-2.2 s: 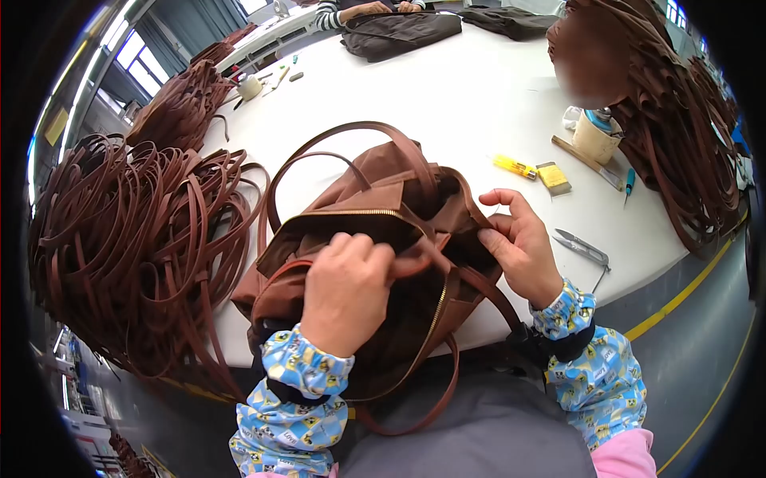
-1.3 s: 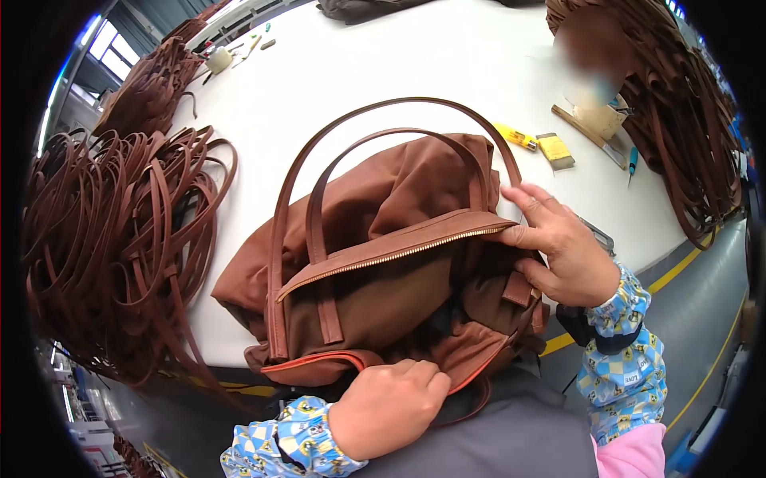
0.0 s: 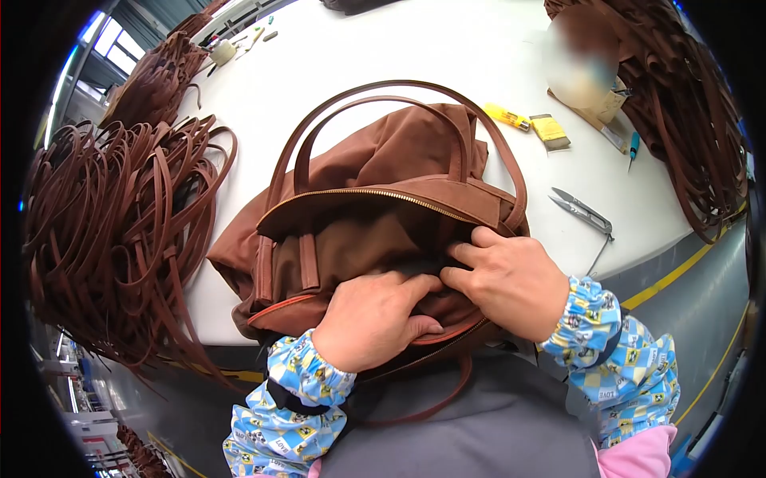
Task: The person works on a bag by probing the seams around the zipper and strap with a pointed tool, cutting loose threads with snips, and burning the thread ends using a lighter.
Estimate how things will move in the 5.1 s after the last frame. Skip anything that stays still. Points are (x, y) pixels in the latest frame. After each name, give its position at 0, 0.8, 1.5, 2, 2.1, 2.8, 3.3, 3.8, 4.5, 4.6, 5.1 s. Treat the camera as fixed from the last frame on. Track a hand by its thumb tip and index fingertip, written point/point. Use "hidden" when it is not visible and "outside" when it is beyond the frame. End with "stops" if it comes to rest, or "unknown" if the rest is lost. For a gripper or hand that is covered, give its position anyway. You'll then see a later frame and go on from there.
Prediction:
brown zippered tote bag: (373, 239) (389, 234) (393, 246) (391, 245) (390, 244) (397, 246) (393, 249) stops
left hand: (426, 313)/(431, 287) (465, 374)/(461, 364) (460, 297)/(460, 289) (418, 277)/(416, 275) (417, 276)/(413, 272) (454, 352)/(432, 339) unknown
right hand: (477, 283)/(459, 275) (510, 282)/(537, 292) (503, 283)/(528, 278) (502, 294)/(525, 281) (506, 291)/(527, 284) (683, 255)/(688, 249) (650, 241)/(671, 218) (646, 234)/(651, 233) (628, 236)/(632, 234) (624, 237)/(629, 235) (583, 236)/(585, 233)

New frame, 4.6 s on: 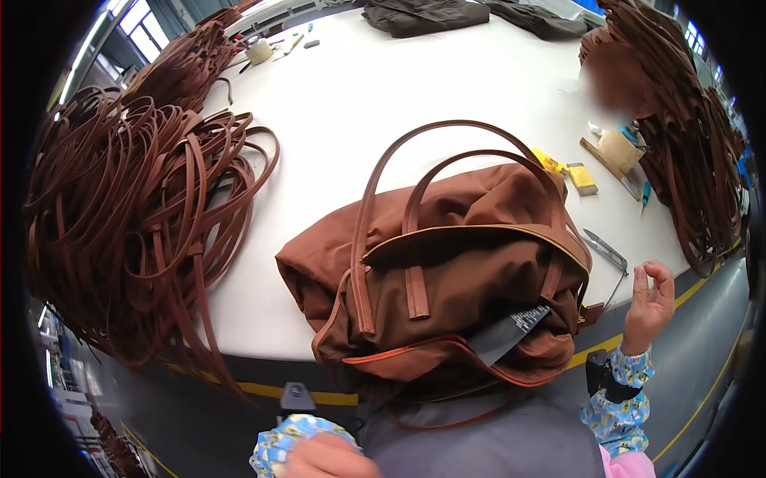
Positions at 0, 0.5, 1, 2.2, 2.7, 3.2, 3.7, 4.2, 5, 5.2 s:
brown zippered tote bag: (440, 275) (440, 275) (449, 276) (451, 174) (429, 253) (425, 263) (423, 252) (421, 248) (393, 247) (428, 252)
left hand: outside (364, 309)/(358, 306) (360, 296)/(348, 264) (147, 140)/(156, 114) (310, 239)/(310, 227) (322, 336)/(320, 314) (306, 316)/(304, 302) (372, 385)/(376, 373) (333, 330)/(320, 337) (395, 333)/(373, 343)
right hand: (641, 271)/(646, 270) (614, 270)/(615, 267) (581, 255)/(577, 246) (663, 119)/(643, 101) (536, 213)/(536, 189) (544, 359)/(541, 352) (509, 343)/(500, 315) (513, 340)/(505, 317) (648, 194)/(644, 182) (646, 194)/(645, 188)

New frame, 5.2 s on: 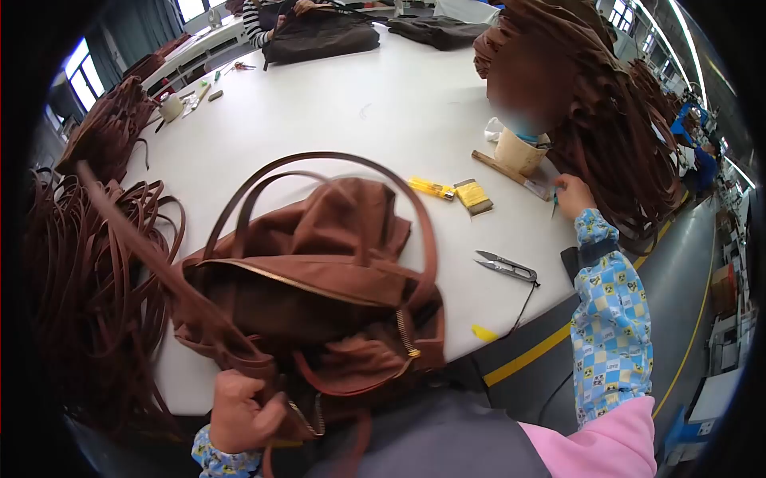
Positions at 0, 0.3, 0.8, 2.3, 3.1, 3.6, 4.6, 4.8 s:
brown zippered tote bag: (314, 305) (317, 302) (310, 308) (297, 322) (268, 331) stops
blue-handled awl: (557, 198) (554, 189) (608, 205) (335, 439) (298, 455) (294, 453) (304, 455) (311, 454)
left hand: (277, 390)/(261, 399) (337, 378)/(321, 369) (323, 391)/(297, 371) (291, 435)/(272, 416) (284, 420)/(268, 423) (283, 421)/(268, 422) (288, 422)/(271, 422) (290, 422)/(272, 423)
right hand: (558, 191)/(557, 184) (561, 199)/(563, 187) (592, 183)/(586, 198) (309, 454)/(319, 441) (312, 476)/(309, 458) (307, 475)/(303, 458) outside/(309, 460) outside/(315, 461)

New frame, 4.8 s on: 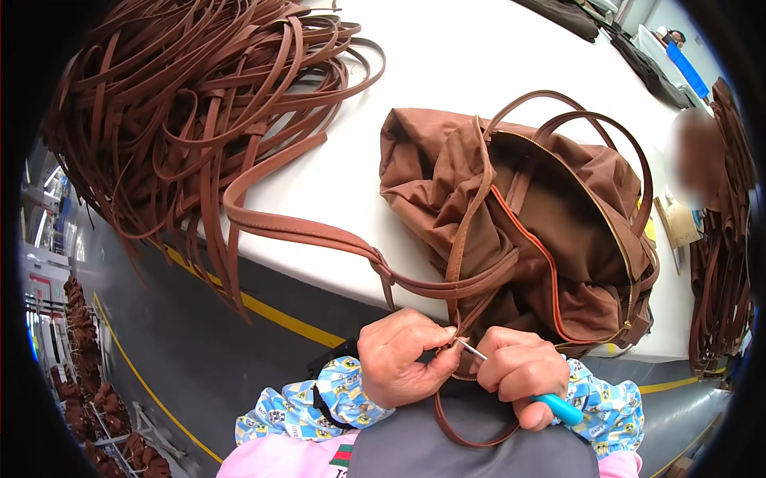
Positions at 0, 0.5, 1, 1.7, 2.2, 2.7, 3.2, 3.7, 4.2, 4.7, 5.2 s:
blue-handled awl: (531, 390) (534, 391) (534, 391) (529, 400) (542, 341) (552, 390) (540, 390) (521, 405) (520, 408) (531, 320) (537, 313)
right hand: (524, 432)/(499, 399) (538, 434)/(502, 402) (527, 431)/(507, 404) (484, 422)/(517, 397) (482, 344)/(498, 363) (523, 414)/(524, 405) (507, 418)/(511, 403) (478, 425)/(509, 402) (469, 419)/(501, 402) (481, 321)/(492, 348) (490, 317)/(500, 346)

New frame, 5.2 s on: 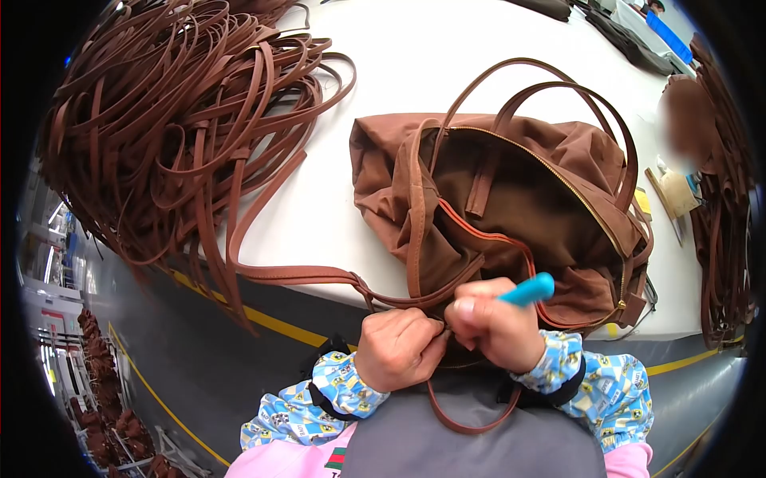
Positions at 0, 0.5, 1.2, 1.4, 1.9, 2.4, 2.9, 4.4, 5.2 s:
brown zippered tote bag: (504, 221) (505, 224) (505, 224) (506, 224) (505, 222) (504, 222) (504, 221) (508, 222) (647, 249)
blue-handled awl: (509, 300) (593, 322) (567, 318) (541, 326) (526, 329) (522, 329) hidden (618, 355) (691, 421)
left hand: (439, 333)/(435, 331) (436, 327)/(422, 326) (442, 338)/(420, 324) (438, 334)/(420, 324) (438, 332)/(423, 322) (438, 334)/(424, 322) (441, 333)/(426, 323) (396, 299)/(390, 304) (375, 285)/(371, 287)
right hand: (457, 308)/(475, 336) (583, 326)/(571, 345) (556, 323)/(545, 342) (526, 333)/(519, 351) (503, 339)/(500, 354) (501, 339)/(498, 353) unknown

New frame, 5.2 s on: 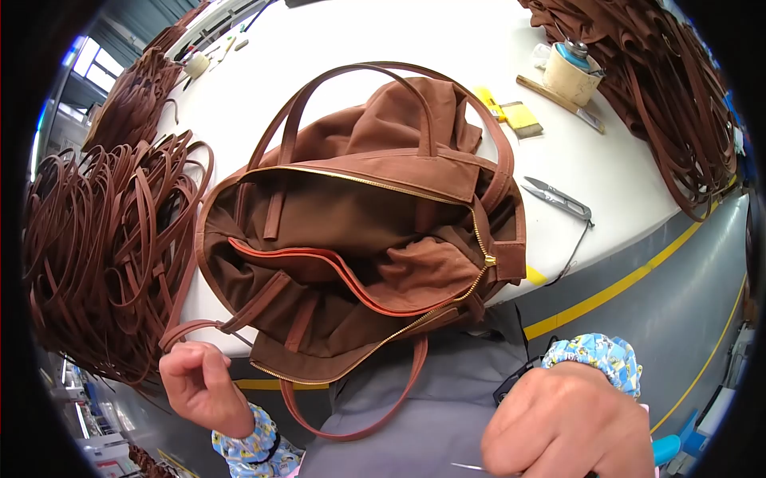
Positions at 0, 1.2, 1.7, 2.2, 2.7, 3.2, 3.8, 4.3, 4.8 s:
brown zippered tote bag: (365, 227) (378, 212) stops
blue-handled awl: (598, 459) (530, 305) (573, 336) (516, 352) (513, 349) (522, 323) (522, 292) (532, 302) (523, 331)
left hand: (209, 349)/(198, 353) (441, 325)/(441, 304) (433, 316)/(432, 309) (439, 312)/(440, 306) (441, 315)/(442, 309) (442, 316)/(436, 313) (449, 314)/(444, 300) (447, 315)/(444, 304) (440, 317)/(441, 309)

